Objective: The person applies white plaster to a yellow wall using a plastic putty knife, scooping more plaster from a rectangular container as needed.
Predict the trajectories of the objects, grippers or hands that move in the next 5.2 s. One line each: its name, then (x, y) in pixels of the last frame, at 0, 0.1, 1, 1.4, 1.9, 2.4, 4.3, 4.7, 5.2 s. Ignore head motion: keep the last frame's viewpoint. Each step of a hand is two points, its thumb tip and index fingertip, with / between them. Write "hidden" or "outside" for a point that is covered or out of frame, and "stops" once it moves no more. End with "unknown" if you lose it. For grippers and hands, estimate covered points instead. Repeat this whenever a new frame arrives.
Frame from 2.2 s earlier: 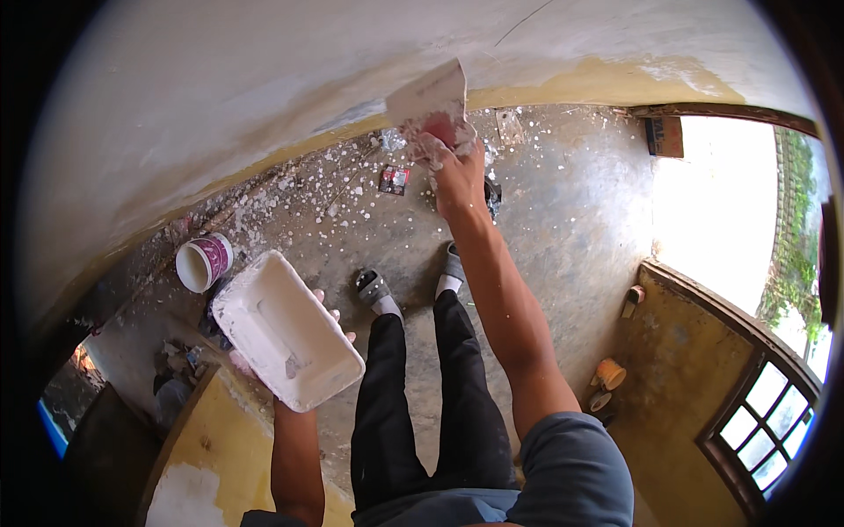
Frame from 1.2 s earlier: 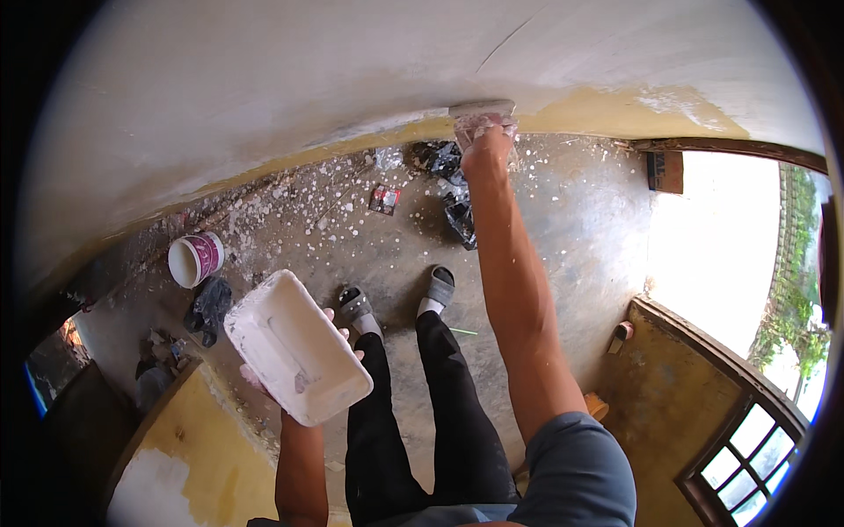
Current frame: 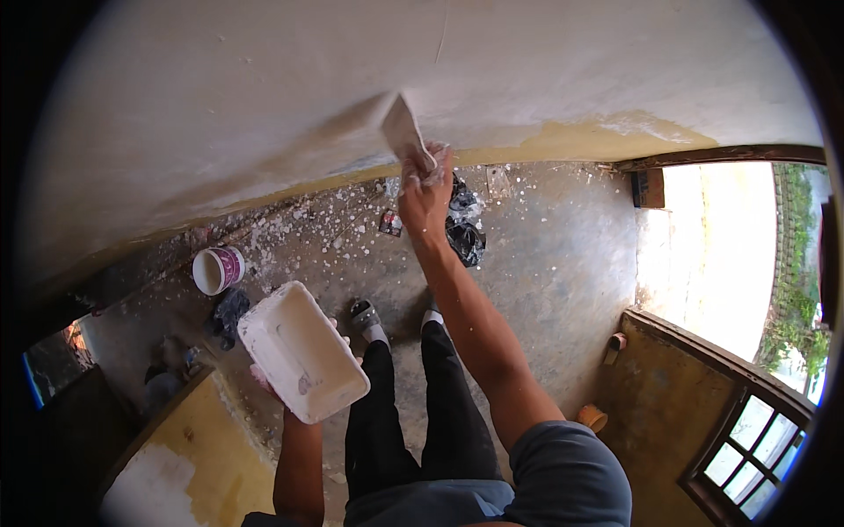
plastic putty knife: (406, 134) (390, 167) (371, 172) (436, 148) (442, 139) (446, 163) (382, 152) (448, 148) hidden
white rectangular plaster container: (303, 352) (300, 354) (274, 364) (278, 363) (285, 361) (293, 366) (293, 366) (288, 365) (301, 360)
left hand: (251, 377)/(303, 317) (249, 378)/(302, 316) (232, 380)/(276, 332) unknown
right hand: (413, 165)/(419, 152) (401, 192)/(405, 179) (369, 189)/(378, 180) (428, 157)/(434, 147) (444, 138)/(448, 135) (431, 185)/(445, 184) (390, 172)/(394, 170) (452, 155)/(456, 150) unknown

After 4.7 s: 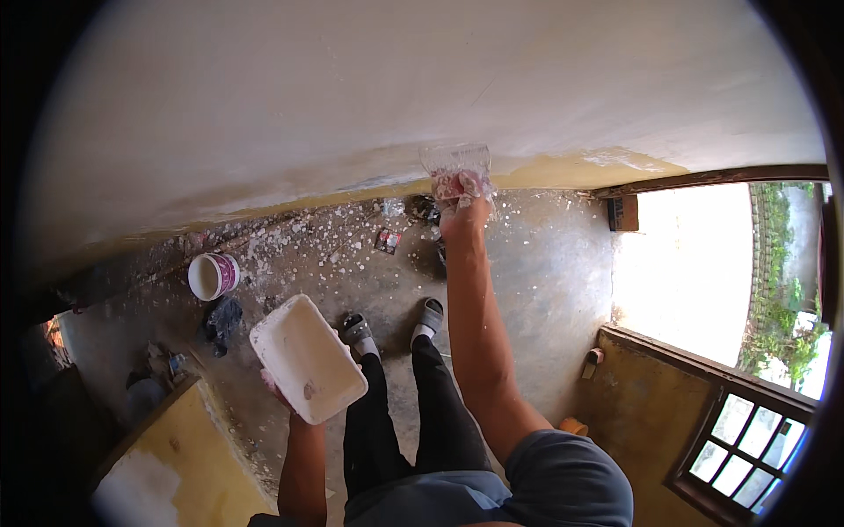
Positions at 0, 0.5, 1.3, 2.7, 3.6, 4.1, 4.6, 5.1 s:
plastic putty knife: (458, 171) (700, 38) (398, 368) (516, 200) (604, 136) (510, 202) (505, 173) (593, 127)
white rectangular plaster container: (307, 358) (324, 351) (375, 372) (408, 302) (367, 346) (419, 320) (416, 324) (391, 335)
left hand: (264, 380)/(303, 329) (265, 365)/(296, 326) (313, 368)/(367, 315) (361, 325)/(405, 270) (323, 366)/(362, 314) (386, 343)/(414, 291) (378, 349)/(410, 293) (344, 347)/(370, 306)
right hand: (461, 177)/(464, 173) (693, 62)/(690, 50) (411, 390)/(417, 353) (517, 202)/(518, 200) (616, 149)/(610, 141) (514, 202)/(516, 199) (508, 175)/(509, 172) (612, 138)/(603, 131)

